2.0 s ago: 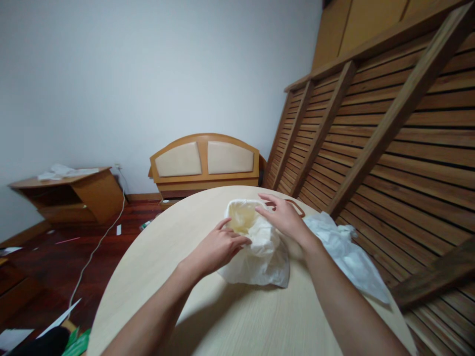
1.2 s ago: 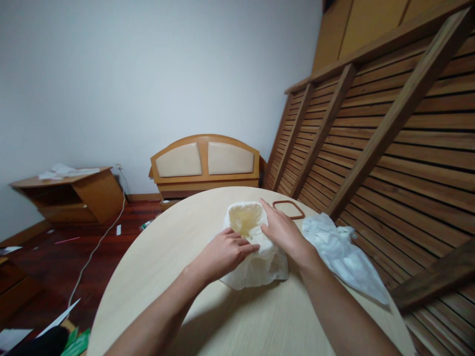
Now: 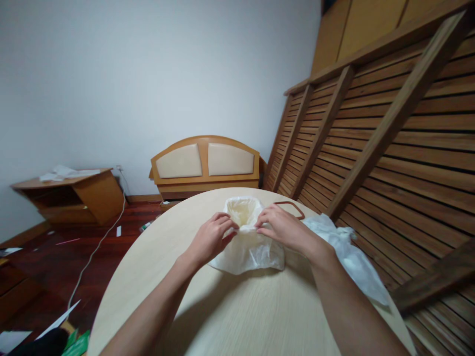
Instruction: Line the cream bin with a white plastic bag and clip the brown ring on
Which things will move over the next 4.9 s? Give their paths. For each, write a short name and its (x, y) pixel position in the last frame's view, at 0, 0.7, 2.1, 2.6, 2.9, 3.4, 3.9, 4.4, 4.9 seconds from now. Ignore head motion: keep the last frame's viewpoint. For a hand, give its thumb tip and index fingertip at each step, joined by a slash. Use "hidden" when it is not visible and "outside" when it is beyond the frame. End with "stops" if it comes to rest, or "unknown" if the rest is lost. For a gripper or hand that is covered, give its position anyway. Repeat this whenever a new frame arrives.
cream bin: (243, 233) (241, 234) (243, 234) (243, 234) (242, 234) (243, 234) (243, 236) (241, 236) (232, 233)
left hand: (235, 233)/(237, 231) (238, 235)/(239, 224) (239, 236)/(242, 237) (233, 232)/(235, 233) (236, 234)/(238, 232) (239, 235)/(249, 226) (247, 241)/(250, 223) (241, 233)/(243, 230) (230, 220)/(230, 215)
right hand: (257, 232)/(254, 231) (254, 228)/(252, 227) (255, 237)/(249, 226) (265, 228)/(257, 222) (266, 223)/(259, 219) (262, 228)/(255, 215) (260, 232)/(253, 218) (262, 226)/(254, 214) (246, 229)/(243, 206)

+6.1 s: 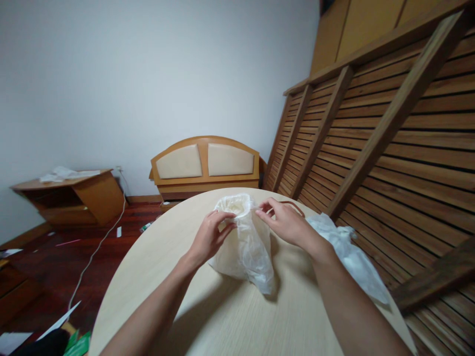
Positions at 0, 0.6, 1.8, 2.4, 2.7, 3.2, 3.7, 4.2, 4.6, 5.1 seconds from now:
white plastic bag: (243, 242) (244, 245) (253, 258) (237, 282) (235, 285) (243, 286) (240, 270) (234, 253) (238, 267) (242, 274)
cream bin: (235, 235) (235, 237) (241, 241) (233, 265) (234, 268) (241, 268) (239, 250) (237, 246) (240, 252) (242, 256)
left hand: (236, 225)/(236, 220) (233, 222)/(233, 216) (257, 247)/(254, 227) (228, 225)/(233, 224) (228, 227)/(231, 225) (229, 229)/(232, 230) (223, 219)/(226, 219) (222, 218)/(224, 218) (229, 223)/(232, 222) (233, 226)/(236, 225)
right hand: (257, 213)/(260, 212) (259, 231)/(259, 229) (258, 222)/(249, 215) (250, 229)/(242, 218) (251, 231)/(245, 228) (252, 227)/(249, 227) (233, 240)/(237, 241) (221, 273)/(234, 261) (236, 245)/(239, 249) (243, 247)/(238, 247)

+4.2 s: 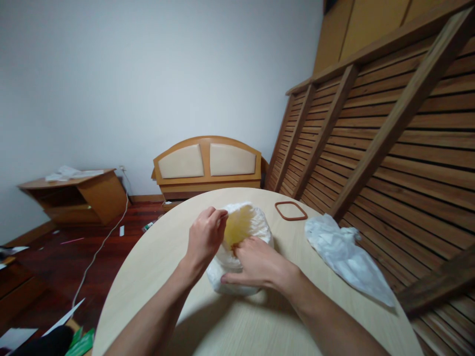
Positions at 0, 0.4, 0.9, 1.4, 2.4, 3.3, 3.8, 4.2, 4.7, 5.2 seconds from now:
white plastic bag: (236, 252) (240, 266) (244, 274) (245, 277) (239, 271) (246, 264) (251, 269) (255, 265) (254, 273) (254, 282)
cream bin: (239, 245) (241, 251) (244, 256) (245, 255) (241, 248) (243, 248) (247, 252) (250, 251) (249, 261) (246, 269)
left hand: (224, 217)/(226, 217) (231, 222)/(234, 221) (235, 225)/(238, 225) (234, 224)/(237, 224) (224, 216)/(226, 216) (223, 217)/(225, 218) (229, 221)/(231, 221) (237, 229)/(229, 220) (230, 227)/(231, 227) (236, 224)/(237, 219)
right hand: (223, 272)/(236, 261) (237, 245)/(241, 249) (244, 247)/(240, 246) (242, 252)/(241, 258) (223, 257)/(233, 254) (255, 215)/(252, 215) (259, 212)/(257, 212) (260, 210)/(256, 210) (252, 218)/(247, 218) (247, 223)/(241, 224)

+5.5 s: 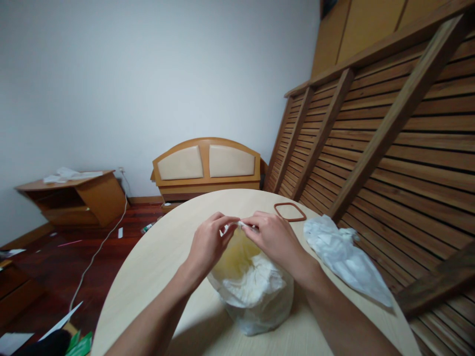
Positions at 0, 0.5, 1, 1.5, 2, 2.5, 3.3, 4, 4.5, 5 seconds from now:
white plastic bag: (252, 285) (250, 280) (246, 272) (248, 270) (255, 272) (248, 264) (248, 262) (248, 262) (245, 260) (246, 257)
cream bin: (245, 272) (241, 266) (237, 260) (240, 258) (244, 256) (240, 253) (240, 252) (239, 252) (238, 250) (237, 248)
left hand: (234, 225)/(239, 221) (228, 222)/(231, 222) (221, 219)/(223, 220) (231, 220)/(226, 214) (256, 254)/(252, 252) (239, 243)/(242, 243) (241, 241)/(242, 242) (247, 241)/(247, 240) (239, 234)/(240, 236) (240, 233)/(238, 234)
right hand: (243, 226)/(239, 224) (249, 224)/(243, 223) (254, 224)/(251, 221) (259, 222)/(256, 223) (263, 224)/(258, 220) (247, 243)/(243, 236) (254, 235)/(245, 233) (255, 239)/(244, 231) (250, 241)/(239, 224) (247, 243)/(239, 219)

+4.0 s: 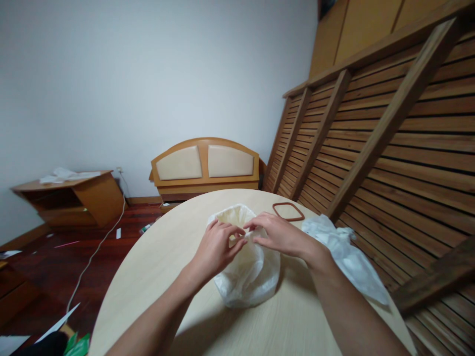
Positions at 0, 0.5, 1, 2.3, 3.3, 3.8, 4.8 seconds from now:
white plastic bag: (246, 261) (245, 260) (244, 259) (237, 248) (241, 253) stops
brown square ring: (289, 212) (289, 212) (289, 212) (289, 212) (289, 212) (289, 212) (273, 210)
left hand: (246, 241)/(245, 239) (238, 234)/(238, 236) (238, 232)/(237, 234) (228, 253)/(214, 226) (224, 250)/(223, 229) stops
right hand: (253, 239)/(243, 230) (248, 240)/(237, 224) (246, 243)/(238, 218) (255, 256)/(260, 222) (272, 235)/(267, 224) (276, 229)/(275, 219) (277, 223)/(271, 220)

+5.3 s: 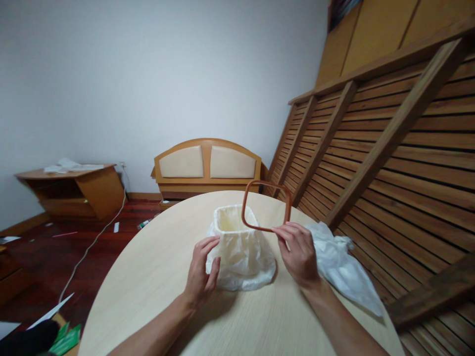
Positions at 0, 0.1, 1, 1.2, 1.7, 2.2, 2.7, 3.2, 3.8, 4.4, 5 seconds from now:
white plastic bag: (242, 250) (242, 250) (242, 250) (242, 250) (242, 250) (242, 250) (242, 250) (242, 250) (234, 252) (236, 270) (240, 276)
cream bin: (237, 244) (237, 244) (237, 244) (237, 244) (237, 244) (237, 244) (237, 244) (237, 244) (235, 245) (233, 260) (235, 264)
brown square ring: (266, 206) (256, 213) (230, 253) (233, 254) (231, 235) (232, 240) (237, 250) (207, 217) (207, 215) (208, 214) (233, 227)
left hand: (216, 256)/(218, 240) (213, 256)/(213, 239) (197, 252)/(203, 250) (201, 258)/(207, 256) (212, 264)/(222, 262) (222, 270)/(233, 268) (206, 254)/(215, 251) (192, 236)/(198, 229) (194, 237)/(196, 228) (191, 236)/(194, 225) (212, 249)/(223, 241)
right hand: (279, 236)/(270, 227) (273, 241)/(263, 234) (264, 263)/(252, 257) (266, 257)/(256, 251) (252, 273)/(240, 269) (255, 267)/(243, 259) (266, 261)/(255, 257) (259, 238)/(255, 224) (256, 237)/(251, 234) (256, 250)/(249, 249) (261, 251)/(259, 230)

